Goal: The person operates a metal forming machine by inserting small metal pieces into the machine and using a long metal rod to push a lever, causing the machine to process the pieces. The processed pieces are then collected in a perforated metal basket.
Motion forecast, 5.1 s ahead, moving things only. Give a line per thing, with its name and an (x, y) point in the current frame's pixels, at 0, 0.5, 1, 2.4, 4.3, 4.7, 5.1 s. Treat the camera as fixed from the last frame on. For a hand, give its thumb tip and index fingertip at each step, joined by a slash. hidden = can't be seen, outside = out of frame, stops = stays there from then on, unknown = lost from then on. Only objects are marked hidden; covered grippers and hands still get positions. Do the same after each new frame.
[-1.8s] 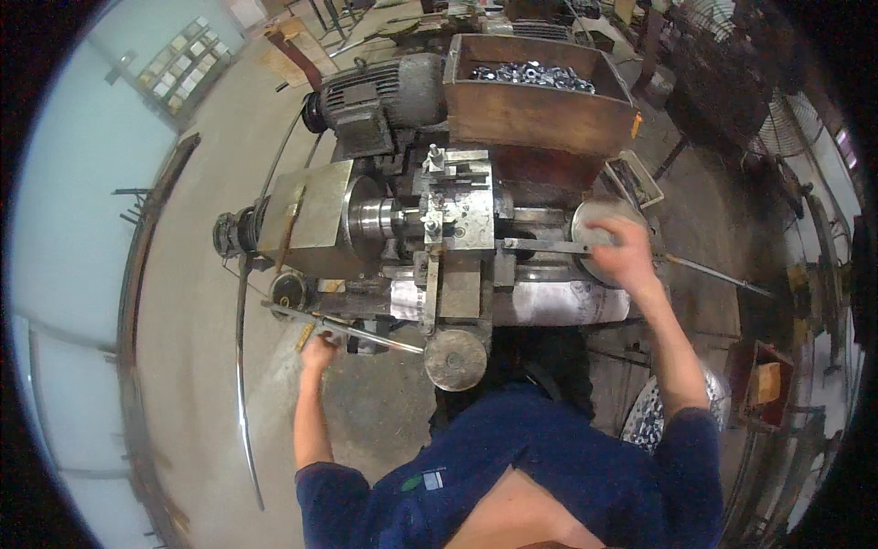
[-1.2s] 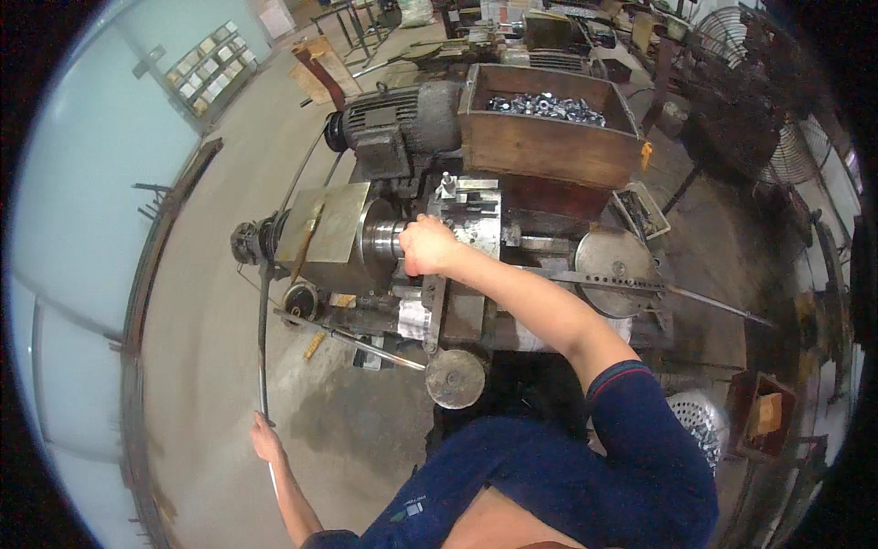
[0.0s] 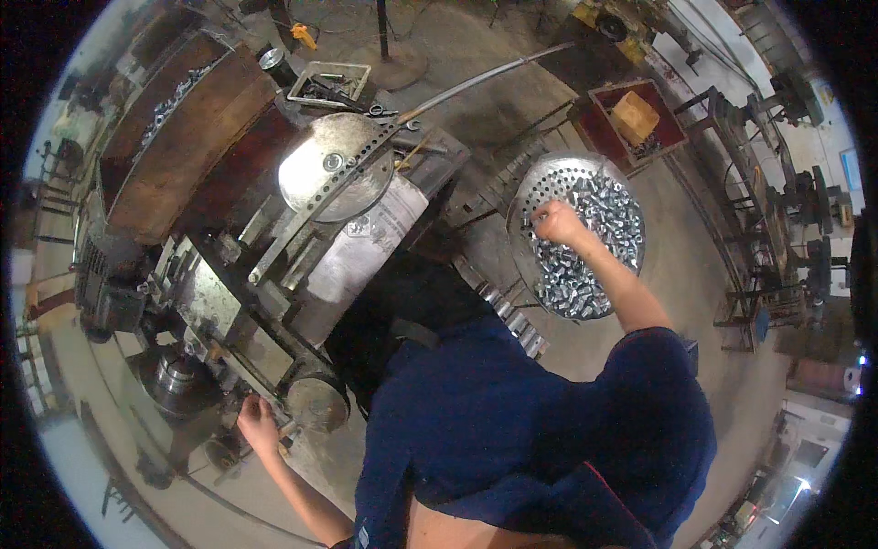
long curved steel lever rod: (226, 502) (226, 502) (226, 502) (271, 527) (254, 538) stops
short steel lever with round hub: (275, 428) (275, 428) (275, 428) (275, 428) (275, 439) (269, 442) (269, 449)
steel feed lever on large disc: (483, 78) (483, 78) (483, 78) (483, 78) (495, 147) (472, 192) (469, 175)
sliding steel tool block: (209, 299) (209, 299) (209, 299) (209, 299) (197, 308) stops
small shiny metal piece: (536, 220) (518, 206) (263, 364) (180, 349) (187, 346) stops
left hand: (260, 400)/(260, 399) (247, 414)/(242, 408) (251, 371)/(264, 350) (322, 527)/(325, 532) (237, 452)/(244, 450) stops
right hand: (537, 224)/(536, 216) (516, 214)/(517, 205) (303, 391)/(300, 381) (184, 357)/(186, 342) (519, 148)/(519, 132) (516, 207)/(519, 196) (513, 186)/(515, 170)

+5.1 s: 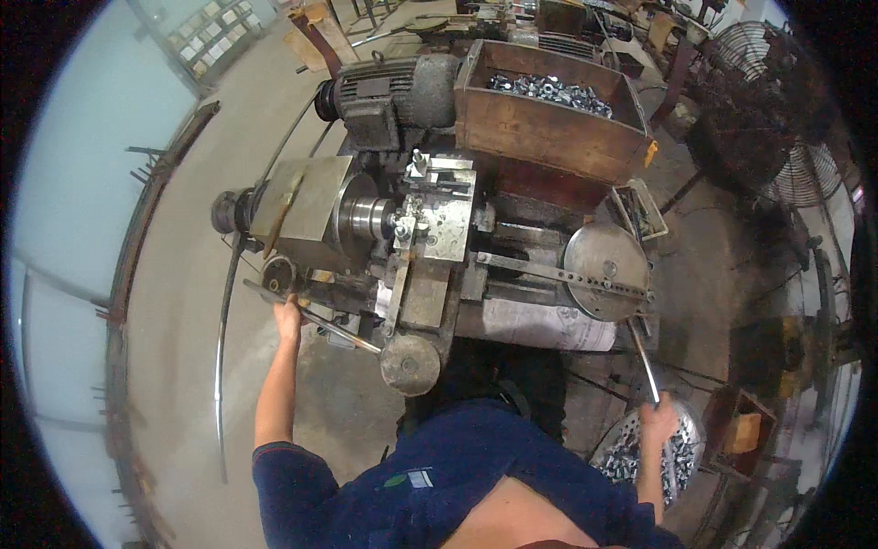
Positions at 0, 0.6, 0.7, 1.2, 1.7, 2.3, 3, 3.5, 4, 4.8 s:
long curved steel lever rod: (221, 334) (221, 334) (221, 334) (221, 334) (222, 326) (223, 309) (245, 316) (241, 302) (241, 302) (250, 318)
steel feed lever on large disc: (649, 373) (711, 322) stops
small shiny metal piece: (391, 220) (391, 220) (391, 220) (391, 220) (391, 220) (382, 215) (437, 174) hidden hidden hidden
left hand: (294, 293)/(296, 296) (318, 307)/(315, 310) (338, 320)/(326, 318) (347, 330)/(338, 322) (236, 326)/(229, 317) (222, 350)/(219, 358) (258, 358)/(255, 355) (247, 339)/(251, 336) (245, 332)/(249, 324) (258, 337)/(262, 336)
right hand: (648, 404)/(660, 397) (647, 343)/(675, 318) (632, 361)/(651, 340) (645, 350)/(652, 336) (460, 229)/(451, 204) (388, 236)/(391, 224) (447, 187)/(454, 176) (658, 263)/(662, 237) (620, 446)/(625, 444) (635, 436)/(640, 439)

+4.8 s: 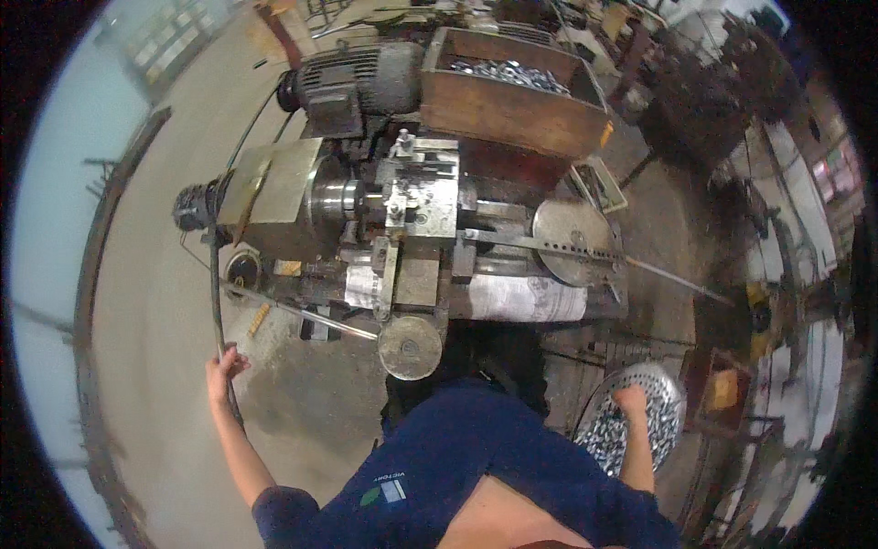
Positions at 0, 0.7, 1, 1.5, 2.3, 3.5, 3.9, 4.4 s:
long curved steel lever rod: (219, 329) (227, 352) (225, 350) (190, 353) (192, 343) stops
steel feed lever on large disc: (678, 280) (678, 280) (678, 280) (678, 280) (678, 280) (617, 338) (615, 332) (682, 280)
small shiny metal piece: (617, 397) (385, 190) (370, 193) (377, 191) (372, 201) stops
left hand: (231, 349)/(234, 347) (245, 386)/(228, 377) (246, 399)/(236, 399) (190, 391)/(188, 390) (307, 331)/(302, 324) (263, 290)/(260, 287) (260, 292)/(262, 295) (262, 290)/(271, 299)
right hand: (619, 392)/(624, 395) (398, 215)/(397, 203) (371, 206)/(377, 200) (365, 201)/(375, 196) (611, 270)/(611, 259) (617, 366)/(624, 362) (617, 362)/(626, 357) (647, 286)/(668, 263)

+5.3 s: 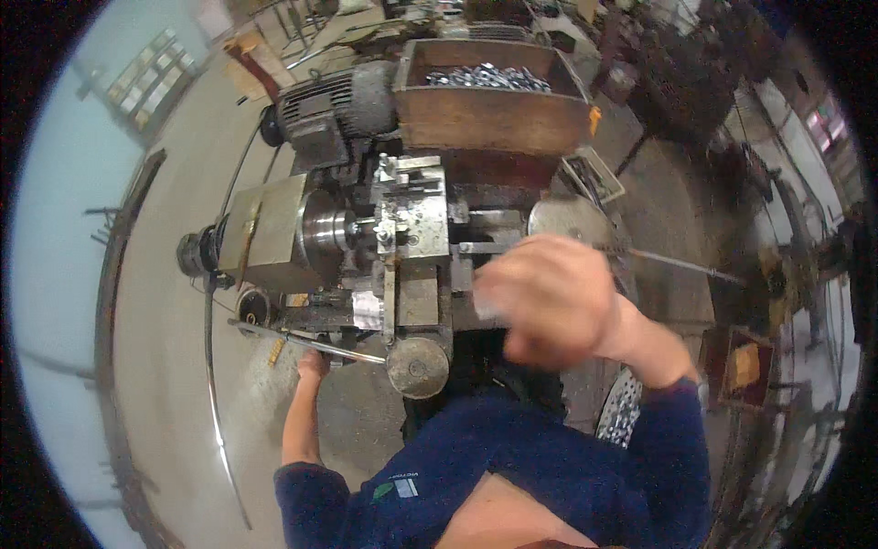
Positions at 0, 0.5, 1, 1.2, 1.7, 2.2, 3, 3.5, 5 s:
long curved steel lever rod: (210, 373) (214, 375) (210, 379) (207, 372) (203, 372) (241, 373) (213, 327) (221, 350) (244, 387)
small shiny metal piece: (362, 228) (362, 228) (362, 228) (380, 223) (363, 228) (364, 225) hidden hidden hidden
small shiny metal piece: hidden hidden hidden hidden hidden hidden hidden (628, 401) (366, 219)
left hand: (329, 354)/(319, 349) (233, 382)/(225, 373) (222, 417)/(219, 424) (211, 411)/(211, 419) (210, 413)/(210, 419) (270, 421)/(265, 427) (233, 362)/(232, 360) (235, 361)/(236, 362) (267, 422)/(259, 426)
right hand: (517, 327)/(504, 300) (464, 406)/(409, 398) (415, 225)/(396, 205) (387, 240)/(376, 224) (370, 250)/(370, 239) (378, 237)/(381, 225) (658, 340)/(662, 330) (633, 404)/(640, 404) (358, 232)/(368, 224)

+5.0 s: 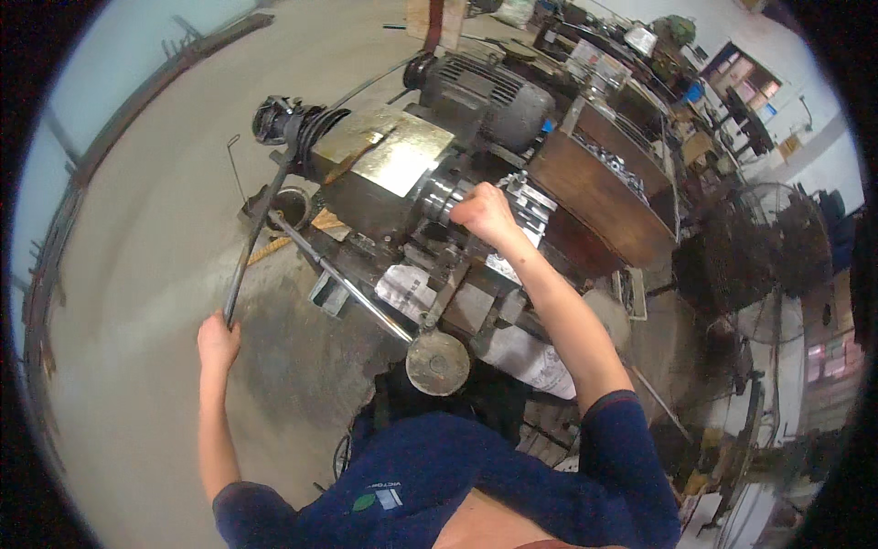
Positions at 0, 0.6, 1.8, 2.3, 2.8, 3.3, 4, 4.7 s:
long curved steel lever rod: (239, 274) (196, 226) (210, 251) stops
steel feed lever on large disc: (658, 398) (658, 398) (646, 431) (594, 425) (615, 420) (666, 398) stops
sliding steel tool block: (521, 224) (521, 224) (507, 236) (515, 236) (510, 237) (517, 232) stops
small shiny metal piece: (460, 207) (478, 213) (458, 215) stops
left hand: (235, 322)/(224, 320) (170, 258)/(168, 254) (302, 235)/(300, 245) (302, 233)/(301, 236) (303, 235)/(300, 242) (300, 261)/(295, 266) (324, 300)/(314, 287) (198, 286)/(187, 278)
right hand: (462, 215)/(472, 214) (478, 226)/(481, 218) (632, 418)/(638, 414) (582, 448)/(589, 446) (612, 433)/(625, 425) (604, 400)/(627, 385) (608, 392)/(614, 379) (466, 235)/(466, 228)

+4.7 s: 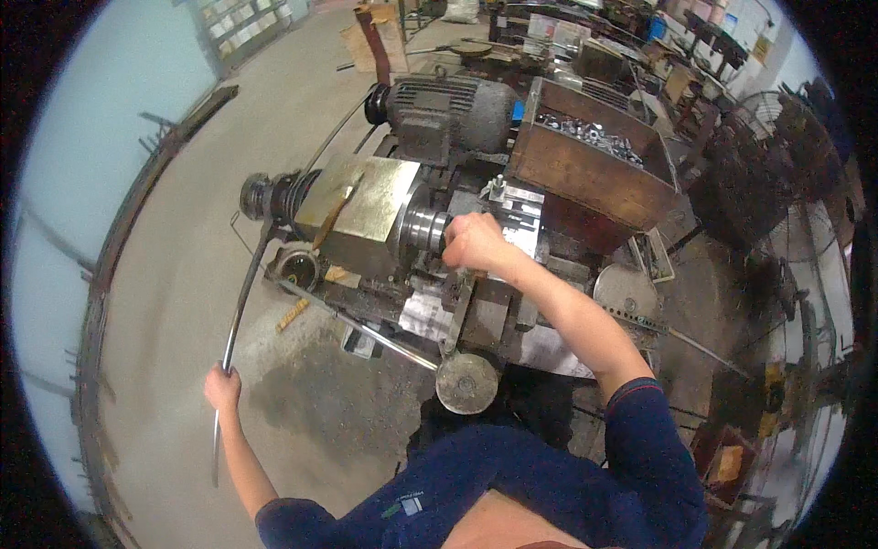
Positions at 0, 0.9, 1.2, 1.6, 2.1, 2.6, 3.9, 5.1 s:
long curved steel lever rod: (233, 329) (265, 315) (269, 313) (288, 296) (288, 296) (288, 296) (266, 342) (217, 333)
small shiny metal piece: (451, 235) (440, 231) (572, 130) hidden hidden hidden hidden hidden
small shiny metal piece: hidden hidden hidden hidden hidden (611, 472) (452, 234) (453, 230)
left hand: (234, 364)/(222, 360) (272, 382)/(260, 385) (276, 363)/(263, 364) (384, 311)/(385, 303) (399, 309)/(395, 305) (408, 310)/(401, 304) (277, 386)/(263, 375) (216, 342)/(214, 339)
right hand: (458, 254)/(458, 246) (452, 249)/(456, 240) (565, 181)/(564, 150) (641, 310)/(644, 288) (637, 469)/(638, 470) (617, 473)/(624, 476) (462, 256)/(465, 245) (459, 245)/(461, 233)

